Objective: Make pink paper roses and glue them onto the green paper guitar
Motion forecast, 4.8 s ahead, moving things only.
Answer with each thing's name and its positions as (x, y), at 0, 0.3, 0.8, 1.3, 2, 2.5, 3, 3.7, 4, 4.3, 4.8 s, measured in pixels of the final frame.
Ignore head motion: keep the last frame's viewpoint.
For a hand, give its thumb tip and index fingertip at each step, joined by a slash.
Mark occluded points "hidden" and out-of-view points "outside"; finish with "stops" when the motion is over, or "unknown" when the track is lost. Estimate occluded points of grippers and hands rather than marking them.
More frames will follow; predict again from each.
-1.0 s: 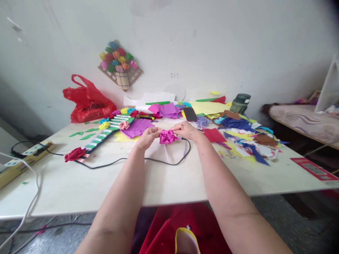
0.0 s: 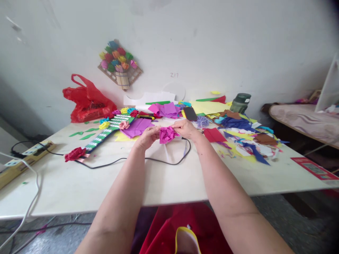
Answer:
pink crepe paper rose: (167, 135) (167, 132) (166, 131) (167, 131) (169, 131) (170, 131) (169, 132) (157, 127) (156, 126) stops
thin wooden stick: (174, 128) (174, 127) (174, 127) (173, 126) (174, 126) (175, 125) (174, 126) (167, 121) (166, 117) stops
white hot glue gun: hidden (171, 139) (171, 139) (171, 139) (171, 139) (171, 139) (171, 139) (171, 139) (166, 138) (167, 138) (179, 128)
left hand: (161, 129)/(163, 131) (167, 137)/(166, 129) (167, 136)/(164, 128) (167, 134)/(165, 123) (167, 134)/(167, 125) (167, 135)/(167, 122) (162, 124)/(164, 131) (152, 121)/(151, 131) (150, 121)/(151, 129) (150, 120)/(153, 127) (148, 120)/(147, 130)
right hand: (173, 130)/(170, 133) (173, 129)/(168, 130) (171, 130)/(166, 128) (171, 128)/(167, 128) (171, 128)/(169, 128) (173, 127)/(170, 129) (174, 128)/(170, 131) (177, 125)/(172, 124) (175, 140)/(168, 133) (175, 141)/(168, 134) (183, 134)/(181, 133)

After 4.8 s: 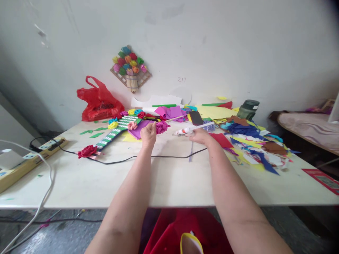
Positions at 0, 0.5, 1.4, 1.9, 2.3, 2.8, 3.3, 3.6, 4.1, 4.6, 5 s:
pink crepe paper rose: (161, 128) (166, 129) (170, 132) stops
thin wooden stick: (173, 119) (174, 124) hidden hidden hidden (175, 126) hidden hidden hidden hidden hidden
white hot glue gun: (186, 131) (191, 117) (185, 118) (182, 120) (180, 121) (188, 118) (192, 122) (192, 124) (189, 124) stops
left hand: (156, 122)/(155, 132) (160, 124)/(161, 129) (166, 127)/(166, 130) stops
right hand: (189, 138)/(187, 136) (186, 127)/(184, 127) (180, 128)/(184, 135) (177, 129)/(175, 129) (175, 131)/(178, 134) (183, 127)/(183, 126) (187, 131)/(188, 133) (186, 132)/(189, 134) (185, 134)/(187, 135) stops

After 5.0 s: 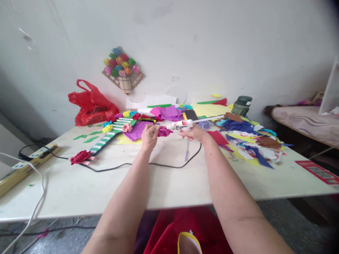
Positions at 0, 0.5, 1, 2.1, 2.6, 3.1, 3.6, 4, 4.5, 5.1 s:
pink crepe paper rose: (164, 132) (164, 132) (164, 132) (162, 132) (143, 128) (150, 129) (158, 130) (162, 133) (165, 136) (165, 136)
thin wooden stick: hidden hidden hidden (171, 127) (148, 113) (159, 117) (170, 121) (170, 128) (173, 131) (173, 131)
white hot glue gun: (181, 126) (181, 126) (181, 126) (189, 116) (188, 119) (170, 135) (169, 138) (174, 140) stops
left hand: (159, 127)/(160, 130) (159, 127)/(159, 132) (159, 127)/(160, 131) (156, 127)/(156, 133) (133, 124)/(136, 133) unknown
right hand: (178, 135)/(181, 133) (178, 135)/(178, 129) (178, 134)/(176, 127) (184, 123)/(187, 125) (184, 124)/(187, 123) (175, 139)/(172, 132) (174, 137)/(173, 136) (174, 129)/(172, 124) (173, 132)/(170, 131) (173, 132)/(171, 131)

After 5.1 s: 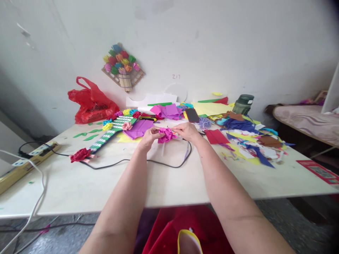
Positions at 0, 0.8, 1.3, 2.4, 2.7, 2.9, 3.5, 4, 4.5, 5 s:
left hand: (165, 135)/(163, 131) (164, 135)/(162, 130) (164, 133)/(161, 129) (166, 136)/(164, 131) (167, 138)/(165, 132) stops
right hand: (173, 131)/(171, 129) (173, 130)/(171, 130) (173, 129)/(171, 129) (172, 130)/(166, 130) (172, 132)/(171, 136) (172, 133)/(172, 137) (174, 134)/(172, 137) (173, 133)/(169, 134) stops

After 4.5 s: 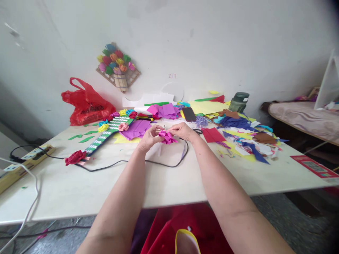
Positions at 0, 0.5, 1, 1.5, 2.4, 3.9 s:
pink crepe paper rose: (167, 137) (168, 137) (166, 135) (164, 133) (163, 132) (161, 133)
left hand: (165, 139)/(163, 131) (165, 138)/(163, 129) (164, 136)/(161, 130) (163, 135)/(160, 129) (161, 134)/(160, 126) (158, 132)/(160, 127)
right hand: (168, 133)/(165, 133) (168, 131)/(165, 131) (168, 130)/(165, 130) (168, 130)/(166, 132) (171, 130)/(172, 132) (172, 127)/(172, 128)

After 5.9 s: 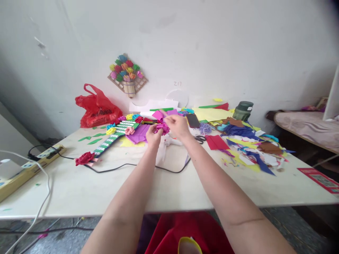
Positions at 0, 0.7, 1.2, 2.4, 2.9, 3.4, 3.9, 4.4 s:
pink crepe paper rose: hidden (168, 130) (171, 132) (164, 133) (163, 132) (165, 131) (171, 134) (172, 140)
thin wooden stick: (165, 115) (177, 124) (177, 124) (186, 122) (182, 121) (180, 121) (183, 119) (180, 121)
right hand: (163, 123)/(161, 126) (174, 132)/(173, 131) (175, 133)/(174, 132) (183, 126)/(183, 130) (180, 130)/(180, 133) (176, 128)/(176, 132) (178, 129)/(180, 133) (175, 132)/(177, 134)

